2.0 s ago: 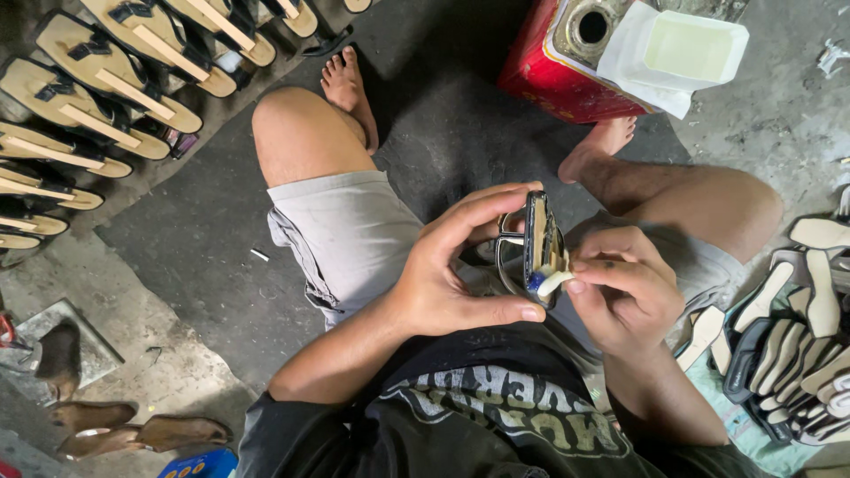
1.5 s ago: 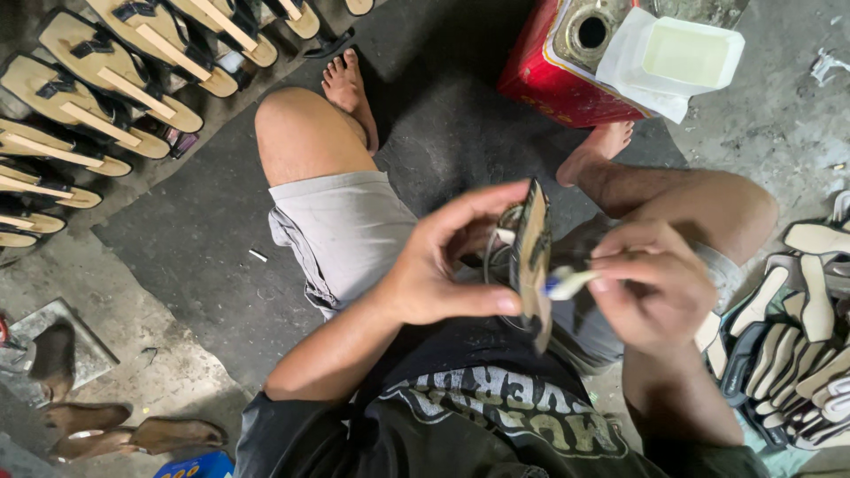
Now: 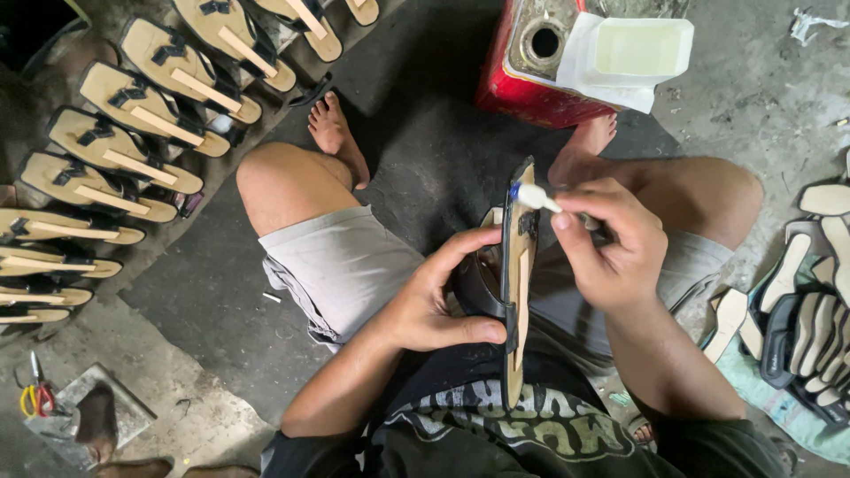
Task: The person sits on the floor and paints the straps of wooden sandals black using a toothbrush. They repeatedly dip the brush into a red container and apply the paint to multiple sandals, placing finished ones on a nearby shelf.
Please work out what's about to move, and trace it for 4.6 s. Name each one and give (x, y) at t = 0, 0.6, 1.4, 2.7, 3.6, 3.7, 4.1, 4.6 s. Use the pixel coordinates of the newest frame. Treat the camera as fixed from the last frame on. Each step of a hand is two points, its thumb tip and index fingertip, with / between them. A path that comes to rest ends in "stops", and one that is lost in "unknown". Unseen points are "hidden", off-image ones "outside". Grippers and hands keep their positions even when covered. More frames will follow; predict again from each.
white and blue toothbrush: (560, 210) (551, 266) (553, 298) (559, 293) (667, 150) (666, 86) (659, 58) (566, 239)
tan-soled sandal with black straps: (515, 281) (507, 268) (498, 263) (459, 224) (523, 192) (484, 201) (475, 219) (480, 224)
left hand: (499, 337)/(500, 234) (496, 321)/(483, 213) (481, 294)/(463, 198) (451, 240)/(409, 172) (509, 224)/(474, 164) (500, 231)/(456, 172) (479, 235)/(442, 201) (469, 243)/(453, 247)
right hand: (558, 212)/(566, 200) (546, 262)/(555, 255) (555, 291)/(556, 281) (559, 293)/(564, 282) (635, 169)/(647, 160) (670, 109)/(679, 98) (671, 75)/(665, 66) (576, 243)/(570, 228)

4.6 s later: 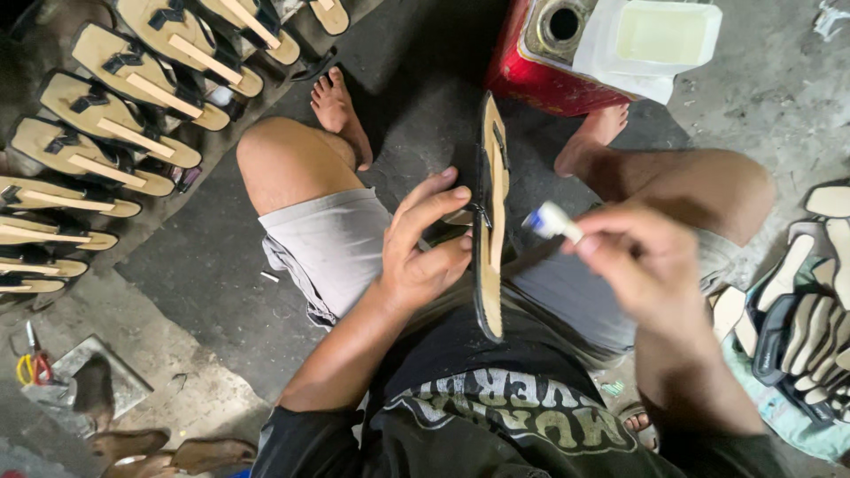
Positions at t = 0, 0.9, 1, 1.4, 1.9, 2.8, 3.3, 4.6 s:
white and blue toothbrush: (578, 236) (544, 282) (545, 283) (559, 246) (555, 264) (579, 215) (567, 238) (555, 252)
tan-soled sandal with black straps: (490, 218) (489, 209) (490, 209) (523, 241) (520, 235) (505, 272) (503, 267) (468, 207)
left hand: (477, 236)/(461, 240) (484, 227)/(471, 219) (484, 226)/(472, 215) (513, 255)/(497, 220) (512, 270)/(505, 205) (494, 280)/(507, 188) (490, 272)/(501, 178) (432, 187)/(433, 135)
right hand: (588, 240)/(582, 225) (544, 285)/(548, 278) (545, 287)/(548, 279) (560, 258)/(561, 245) (556, 265)/(562, 256) (581, 213)/(590, 209) (570, 232)/(579, 231) (578, 240)/(576, 232)

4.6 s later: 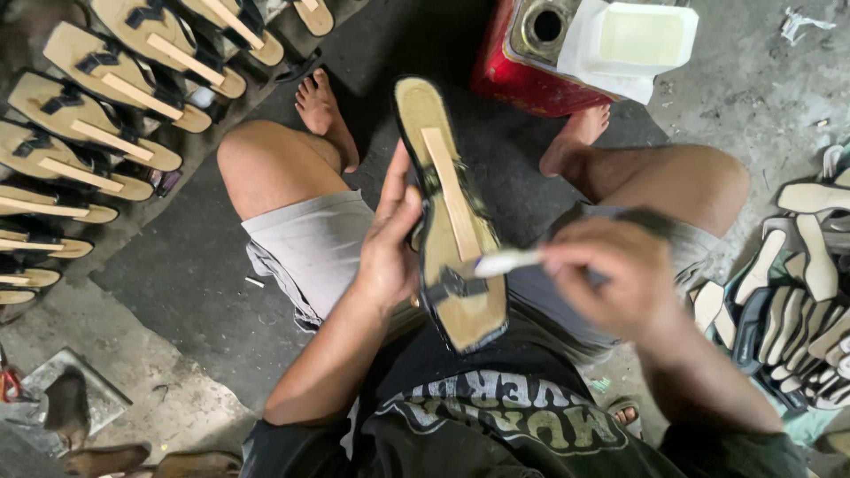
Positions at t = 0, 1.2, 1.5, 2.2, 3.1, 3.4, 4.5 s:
white and blue toothbrush: (538, 256) (541, 249) (543, 242) (541, 267) (557, 308) (555, 326) (533, 249)
tan-soled sandal with black straps: (450, 215) (481, 238) (484, 237) (479, 233) (479, 225) (476, 224) (526, 182)
left hand: (413, 197)/(412, 145) (465, 240)/(468, 232) (472, 244)/(473, 236) (465, 245)/(466, 233) (463, 237)/(465, 231) (458, 232)/(462, 228) (523, 289)/(509, 242)
right hand: (559, 243)/(557, 236) (548, 255)/(546, 241) (545, 243)/(552, 235) (540, 268)/(547, 259) (556, 302)/(562, 289) (559, 322)/(561, 309) (557, 178)/(539, 152)

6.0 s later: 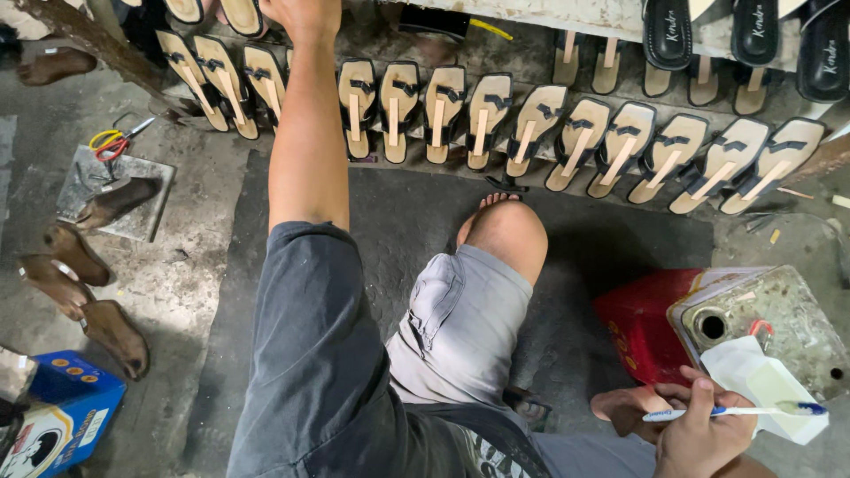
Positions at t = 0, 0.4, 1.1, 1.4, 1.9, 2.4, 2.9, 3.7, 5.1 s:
white and blue toothbrush: (733, 412) (728, 384) (713, 296) (847, 334) (691, 366) (670, 357) (659, 359) (687, 421) (757, 423)
tan-soled sandal with black straps: hidden (447, 18) (615, 231) (608, 156) hidden hidden hidden hidden hidden
right hand: (704, 380)/(710, 399) (713, 366)/(729, 369) (735, 318)/(738, 308) (836, 358)/(843, 355) (690, 372)/(697, 365) (662, 360)/(680, 350) (637, 356)/(636, 368) (608, 414)/(647, 422) (760, 438)/(761, 421)

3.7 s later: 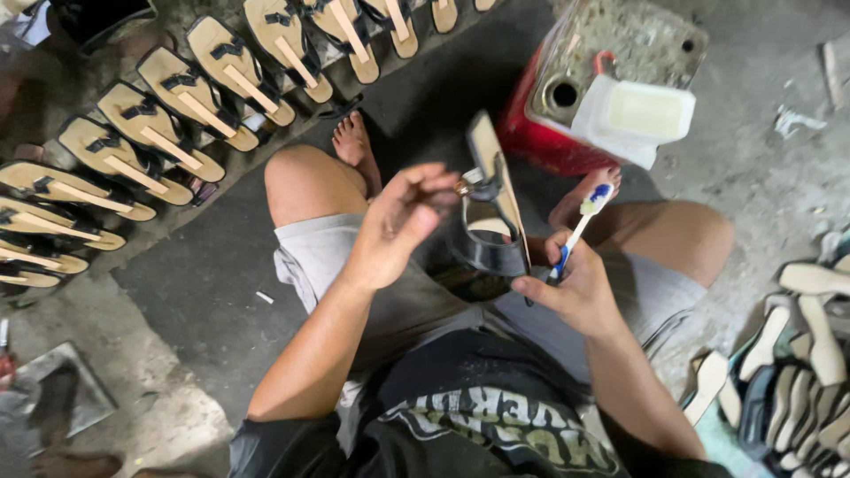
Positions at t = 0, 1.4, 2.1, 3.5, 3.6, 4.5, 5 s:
white and blue toothbrush: (578, 232) (639, 178) (562, 240) (548, 289) (546, 293) (680, 161) (546, 260)
tan-soled sandal with black straps: (498, 206) (471, 208) (514, 239) (502, 226) (501, 224) (477, 223) (509, 234)
left hand: (427, 208)/(438, 180) (487, 269)/(437, 204) (509, 316)/(500, 288) (503, 300)/(487, 269) (502, 300)/(486, 265) (492, 282)/(444, 224) (500, 298)/(485, 270)
right hand: (517, 283)/(553, 260) (649, 189)/(642, 174) (569, 248)/(570, 232) (545, 287)/(554, 279) (544, 294)/(553, 286) (688, 167)/(688, 162) (551, 267)/(549, 254)

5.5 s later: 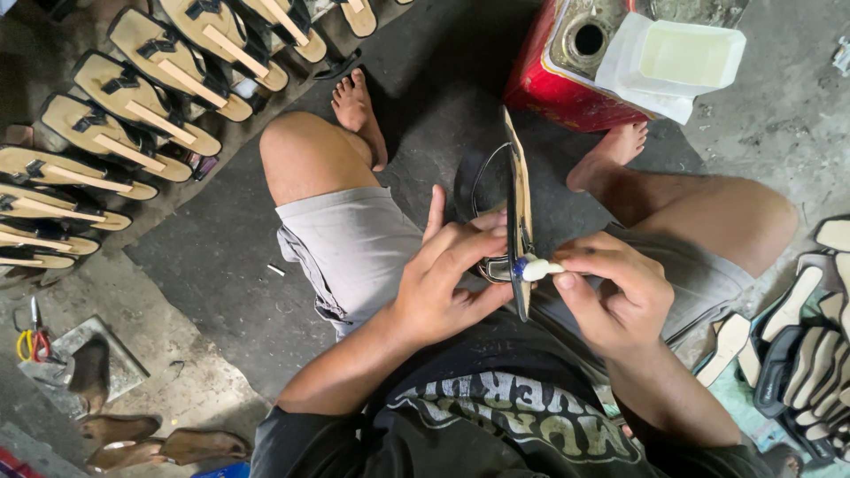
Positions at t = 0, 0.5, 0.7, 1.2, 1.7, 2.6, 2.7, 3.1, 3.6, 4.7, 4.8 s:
white and blue toothbrush: (560, 268) (563, 273) (571, 273) (574, 267) (577, 263) (593, 295) (590, 290) (603, 280) (587, 275) (705, 84) (711, 65)
tan-soled sandal with black straps: (514, 216) (523, 242) (521, 248) (526, 270) (528, 299) (526, 317) (526, 314) (527, 304) (493, 259) (480, 183) (490, 189)
left hand: (513, 286)/(497, 238) (521, 303)/(501, 217) (522, 313)/(501, 209) (520, 337)/(517, 227) (511, 338)/(533, 244) (494, 319)/(528, 242) (495, 321)/(527, 244) (499, 319)/(525, 244) (449, 317)/(461, 218) (452, 194)/(505, 213) (457, 196)/(508, 218)
right hand: (559, 271)/(565, 258) (560, 274)/(568, 262) (568, 274)/(577, 261) (574, 261)/(582, 252) (582, 252)/(590, 245) (597, 278)/(602, 276) (600, 273)/(607, 272) (614, 271)/(618, 267) (595, 271)/(601, 257) (717, 98)/(713, 86) (724, 80)/(719, 69)

